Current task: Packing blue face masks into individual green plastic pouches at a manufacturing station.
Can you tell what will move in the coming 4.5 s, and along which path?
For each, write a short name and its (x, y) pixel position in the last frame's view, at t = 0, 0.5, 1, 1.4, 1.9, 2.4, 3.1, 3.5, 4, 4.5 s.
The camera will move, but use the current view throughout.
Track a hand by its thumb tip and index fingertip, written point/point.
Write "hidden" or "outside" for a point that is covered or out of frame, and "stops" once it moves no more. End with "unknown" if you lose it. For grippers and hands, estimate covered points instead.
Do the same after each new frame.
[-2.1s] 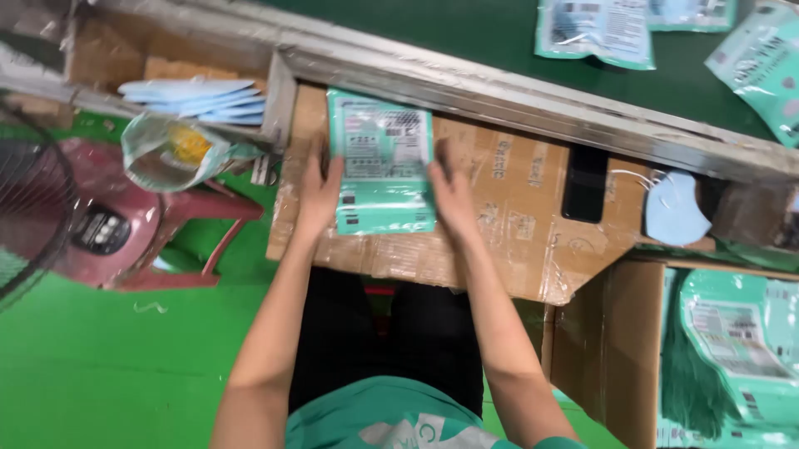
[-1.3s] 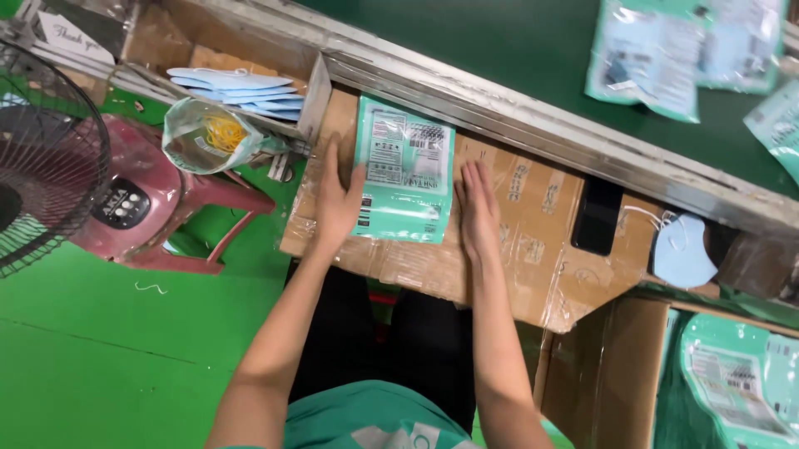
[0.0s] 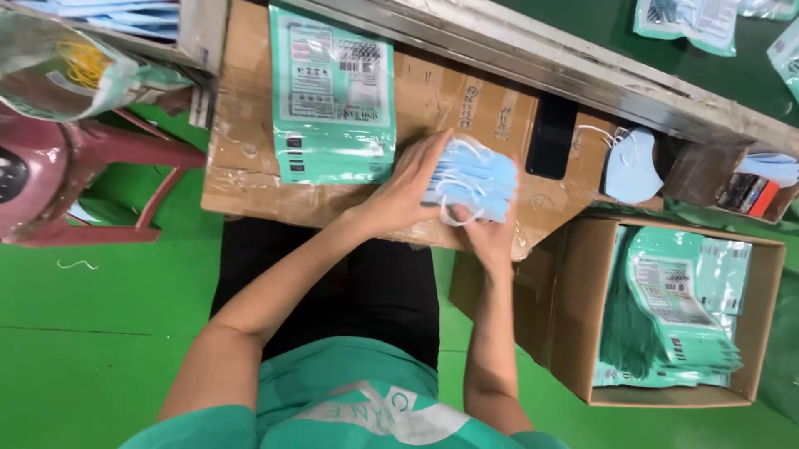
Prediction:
bunch of blue face masks: (472, 181) (469, 180) (439, 160) (385, 156) (422, 169) (409, 157) (416, 116) (411, 146) (417, 196) (400, 224)
green plastic pouch: (333, 90) (333, 90) (331, 91) (327, 91) (404, 88) (367, 83) (381, 96) (417, 146) (421, 187) (403, 215)
left hand: (449, 216)/(448, 131) (449, 199)/(443, 140) (339, 143)/(345, 134) (347, 127)/(346, 123) (392, 175)/(386, 170) (376, 159)/(376, 145) (397, 179)/(400, 164) (431, 245)/(440, 232) (382, 169)/(386, 156) (378, 187)/(384, 180)
right hand: (454, 208)/(508, 160) (473, 193)/(483, 171) (462, 157)/(462, 139) (405, 142)/(399, 134) (440, 160)/(451, 147) (423, 190)/(423, 163) (420, 180)/(416, 161) (447, 190)/(457, 175) (480, 196)/(499, 179) (449, 200)/(451, 199)

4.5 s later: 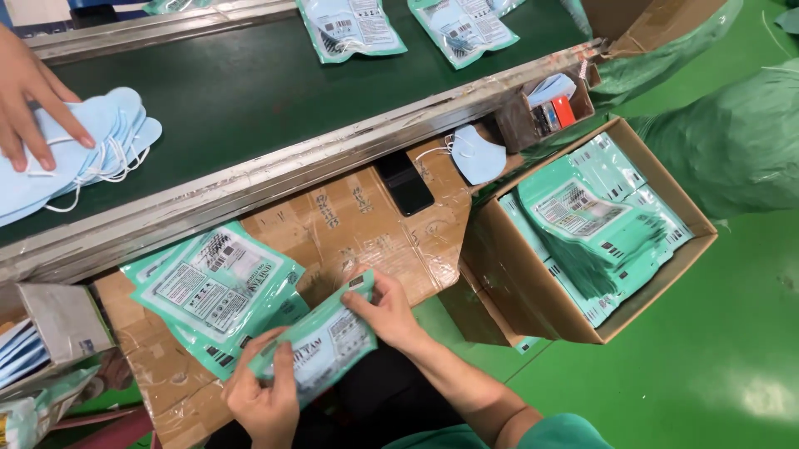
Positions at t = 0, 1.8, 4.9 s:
green plastic pouch: (317, 342) (254, 50) (339, 39)
right hand: (344, 300)/(345, 298) (263, 93)/(275, 48) (287, 71)/(278, 71)

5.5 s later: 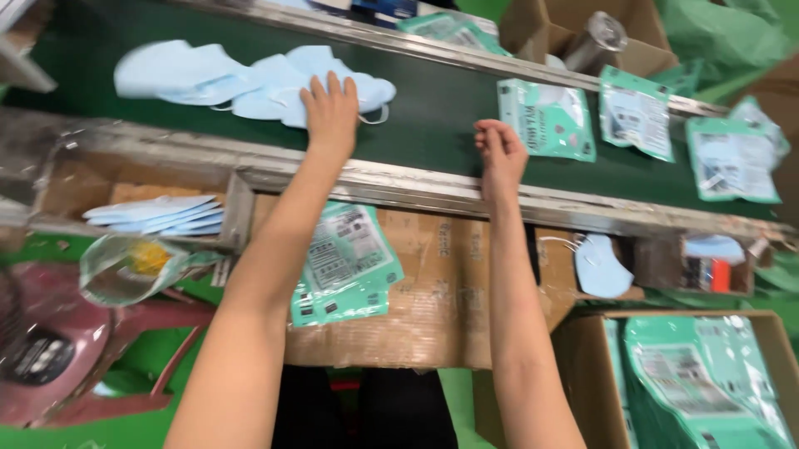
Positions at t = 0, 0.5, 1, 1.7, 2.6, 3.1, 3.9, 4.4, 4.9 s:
bunch of blue face masks: (268, 85) (415, 227) (453, 309) (466, 330) (466, 303) (435, 300) (405, 316) (386, 313) (395, 279)
green plastic pouch: (347, 249) (347, 249) (347, 249) (347, 249) (347, 262) (350, 269) (362, 269) (350, 270) (381, 284)
left hand: (359, 122)/(348, 79) (411, 257)/(450, 243) (422, 344)/(434, 296) (476, 349)/(465, 303) (363, 313)/(368, 297) (356, 323)/(357, 309) (379, 302)/(375, 303) (378, 320)/(372, 303) (400, 347)/(401, 333)
right hand: (490, 127)/(483, 124) (446, 256)/(461, 218) (467, 340)/(495, 292) (461, 349)/(487, 318) (485, 301)/(485, 284) (454, 288)/(446, 274) (417, 299)/(426, 290) (396, 298)/(412, 266) (420, 328)/(411, 329)

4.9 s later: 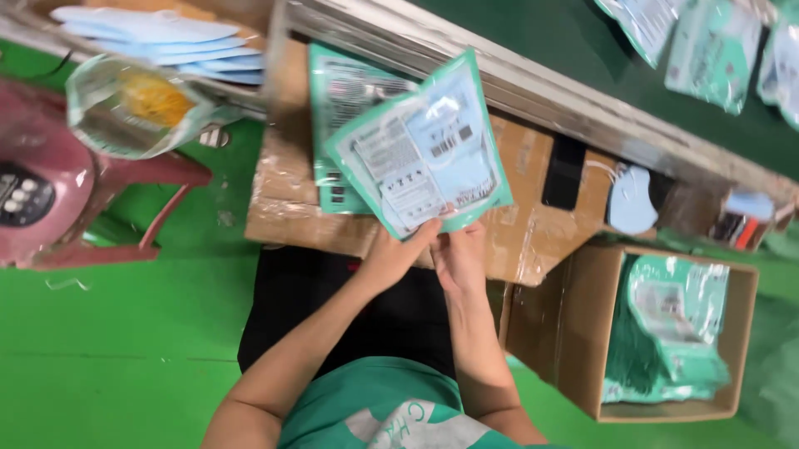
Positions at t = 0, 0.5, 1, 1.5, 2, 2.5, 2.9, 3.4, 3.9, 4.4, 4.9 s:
bunch of blue face masks: (449, 147) (448, 233) (464, 276) (442, 275) hidden hidden hidden hidden hidden hidden hidden
green plastic pouch: (421, 147) (472, 221) (505, 269) (463, 268) (681, 122) stops
bunch of blue face masks: hidden outside outside (626, 65) (578, 123) (548, 159) (527, 218) (524, 241) (481, 217) (482, 226) (479, 230)
left hand: (432, 223)/(434, 208) (469, 238)/(483, 214) (439, 236)/(443, 228) (452, 242)/(448, 235) unknown
right hand: (452, 208)/(441, 207) (462, 249)/(480, 238) (519, 240)/(520, 241) (464, 244)/(471, 234) (537, 135)/(568, 106) (507, 200)/(542, 156) (484, 253)/(532, 201) (473, 257)/(511, 219) (526, 251)/(531, 229) (494, 250)/(503, 245) (491, 249)/(495, 245)

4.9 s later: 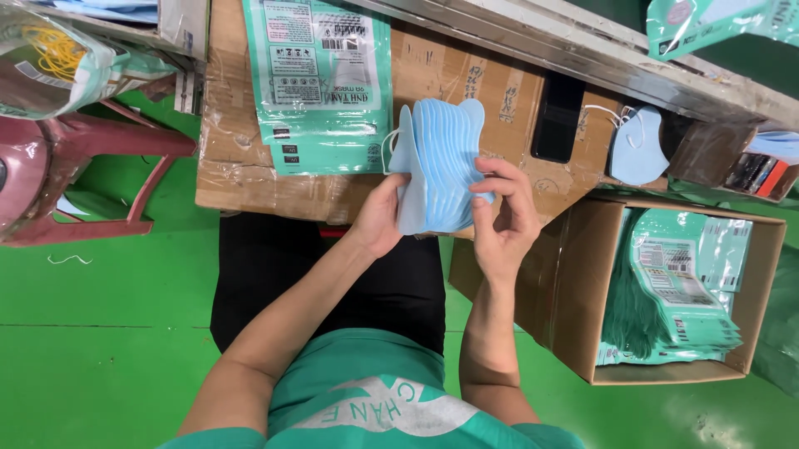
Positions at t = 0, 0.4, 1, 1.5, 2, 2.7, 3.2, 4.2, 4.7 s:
bunch of blue face masks: (439, 166) (426, 158) (268, 143) (278, 162) (469, 160) (377, 137) (400, 144) (425, 104) (450, 183)
single blue face mask: hidden (463, 143) outside hidden hidden hidden hidden hidden hidden
green plastic pouch: (320, 72) (320, 72) (320, 72) (320, 72) (320, 72) (321, 55) (375, 72) (390, 93) (396, 149)
left hand: (403, 172)/(427, 166) (398, 168)/(415, 160) (290, 171)/(285, 142) (303, 183)/(286, 156) (407, 174)/(417, 139) (350, 110)/(347, 105) (390, 167)/(391, 159) (368, 195)/(375, 174) (331, 130)/(340, 108)
right hand: (472, 193)/(475, 188) (465, 185)/(462, 177) outside (329, 156)/(314, 75) (488, 178)/(498, 156) (399, 128)/(409, 106) (418, 139)/(426, 124) (428, 155)/(434, 142) (467, 158)/(491, 139)

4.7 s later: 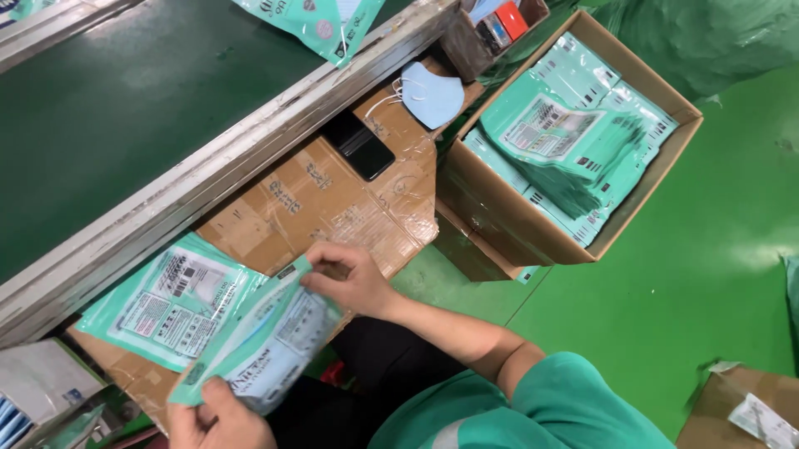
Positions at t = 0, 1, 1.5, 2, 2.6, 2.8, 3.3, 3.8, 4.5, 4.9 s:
green plastic pouch: (256, 339) (214, 161) (194, 160) stops
bunch of blue face masks: hidden outside (119, 192) (308, 284) (321, 279) (325, 275) (306, 255) (259, 320) (291, 304) (259, 275)
green plastic pouch: (171, 303) (171, 303) (171, 303) (171, 303) (171, 303) (171, 303) (177, 317) (169, 321) (237, 288) (237, 277)
left hand: (211, 378)/(202, 358) (121, 262)/outside (163, 197)/(145, 169) (345, 298)/(261, 261) (345, 291)/(277, 260) (341, 285)/(285, 260) (230, 355)/(221, 338) (213, 338)/(206, 336) (281, 314)/(269, 305) (290, 312)/(281, 302)
right hand: (305, 282)/(302, 258) (258, 156)/(265, 143) (274, 223)/(257, 175) (333, 296)/(310, 218) (331, 287)/(321, 227) (332, 286)/(323, 231) (322, 235)/(310, 217) (264, 292)/(261, 286) (294, 281)/(293, 248) (318, 294)/(307, 296)

